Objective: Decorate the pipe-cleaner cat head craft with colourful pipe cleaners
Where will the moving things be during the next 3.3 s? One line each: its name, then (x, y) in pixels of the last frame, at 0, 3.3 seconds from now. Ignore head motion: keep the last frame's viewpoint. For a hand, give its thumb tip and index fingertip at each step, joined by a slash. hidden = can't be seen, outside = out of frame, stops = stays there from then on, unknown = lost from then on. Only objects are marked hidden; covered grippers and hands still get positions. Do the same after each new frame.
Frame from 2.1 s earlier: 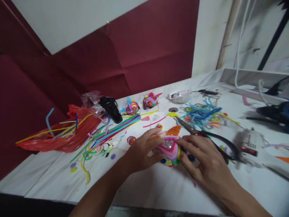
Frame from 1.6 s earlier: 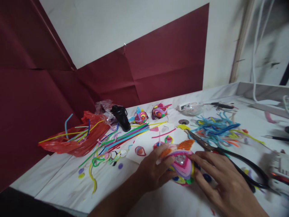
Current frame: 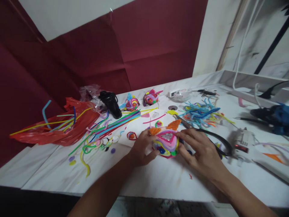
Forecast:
left hand: (159, 153)/(159, 138) (156, 151)/(151, 132)

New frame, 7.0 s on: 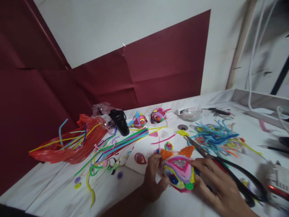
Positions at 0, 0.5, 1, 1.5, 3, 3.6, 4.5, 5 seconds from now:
pipe-cleaner cat head craft: (179, 171) (179, 171) (179, 171) (180, 172) (176, 161) stops
left hand: (167, 179)/(159, 157) (167, 180)/(160, 158) (168, 182)/(161, 158) (168, 182)/(160, 158) (151, 153)/(153, 150) (149, 149)/(150, 151) (146, 148)/(145, 157) (154, 151)/(153, 154)
right hand: (196, 176)/(189, 164) (197, 177)/(188, 164) (197, 177)/(189, 165) (196, 178)/(188, 164) (194, 166)/(191, 153) (195, 164)/(192, 153) (197, 166)/(192, 153) (198, 164)/(193, 152)

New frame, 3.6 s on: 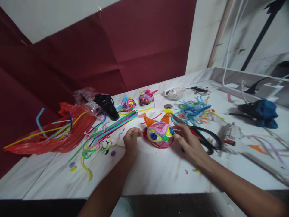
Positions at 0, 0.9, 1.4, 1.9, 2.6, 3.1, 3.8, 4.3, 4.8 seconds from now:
pipe-cleaner cat head craft: (160, 134) (159, 133) (160, 133) (160, 133) (159, 133) (162, 132) (168, 124) stops
left hand: (137, 128)/(139, 130) (135, 128)/(134, 135) (141, 130)/(142, 132) (139, 129)/(138, 138) (144, 151)/(141, 149) (133, 160)/(135, 161) (135, 151)/(135, 146) (153, 123)/(152, 119) (159, 119)/(157, 119)
right hand: (175, 133)/(173, 126) (176, 134)/(173, 126) (177, 133)/(174, 125) (178, 131)/(175, 124) (180, 130)/(177, 124) (182, 130)/(178, 124) (186, 128)/(183, 122) (187, 124)/(182, 120) (181, 128)/(178, 121)

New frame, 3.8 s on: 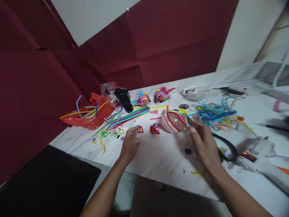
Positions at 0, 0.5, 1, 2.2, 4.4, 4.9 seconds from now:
pipe-cleaner cat head craft: (174, 122) (174, 121) (174, 123) (174, 129) stops
white hot glue gun: (257, 160) (257, 160) (257, 160) (257, 160) hidden (228, 171)
long lavender pipe cleaner: outside outside outside outside hidden (187, 169)
left hand: (139, 139)/(140, 135) (159, 119)/(160, 115) (166, 115)/(165, 115) (167, 126)/(164, 124) (169, 126)/(155, 114) (164, 127)/(164, 120)
right hand: (191, 128)/(191, 123) (193, 125)/(192, 121) (187, 128)/(187, 121) (182, 131)/(189, 121) unknown

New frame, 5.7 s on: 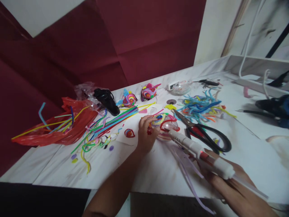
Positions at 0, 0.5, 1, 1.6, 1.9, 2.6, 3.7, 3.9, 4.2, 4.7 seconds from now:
white hot glue gun: (202, 155) (197, 153) (195, 152) (194, 152) (194, 152) (195, 155) (198, 157) (199, 158) (200, 158) (204, 162)
right hand: (204, 165)/(193, 164) (200, 164)/(189, 159) (199, 165)/(195, 171) (199, 164)/(192, 170) (199, 164)/(186, 159) (204, 168)/(190, 146) (205, 170)/(186, 150) (209, 173)/(190, 149) (207, 175)/(197, 150) (207, 178)/(199, 153)

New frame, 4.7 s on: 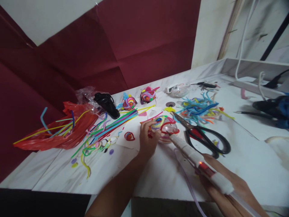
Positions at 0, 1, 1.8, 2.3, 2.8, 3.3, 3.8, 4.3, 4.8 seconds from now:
pipe-cleaner cat head craft: (165, 129) (165, 129) (166, 131) (166, 133) (166, 133) (165, 134) stops
white hot glue gun: (203, 165) (241, 141) (245, 145) stops
left hand: (157, 131)/(156, 124) (157, 131)/(156, 124) (158, 134)/(157, 126) (158, 137)/(156, 127) (158, 138)/(156, 127) (156, 138)/(156, 129) (155, 139)/(157, 130) stops
right hand: (207, 182)/(198, 156) (266, 155)/(252, 146) (172, 128)/(176, 118) (172, 132)/(179, 119) (171, 133)/(179, 119) (171, 135)/(179, 119) (170, 136)/(178, 121) stops

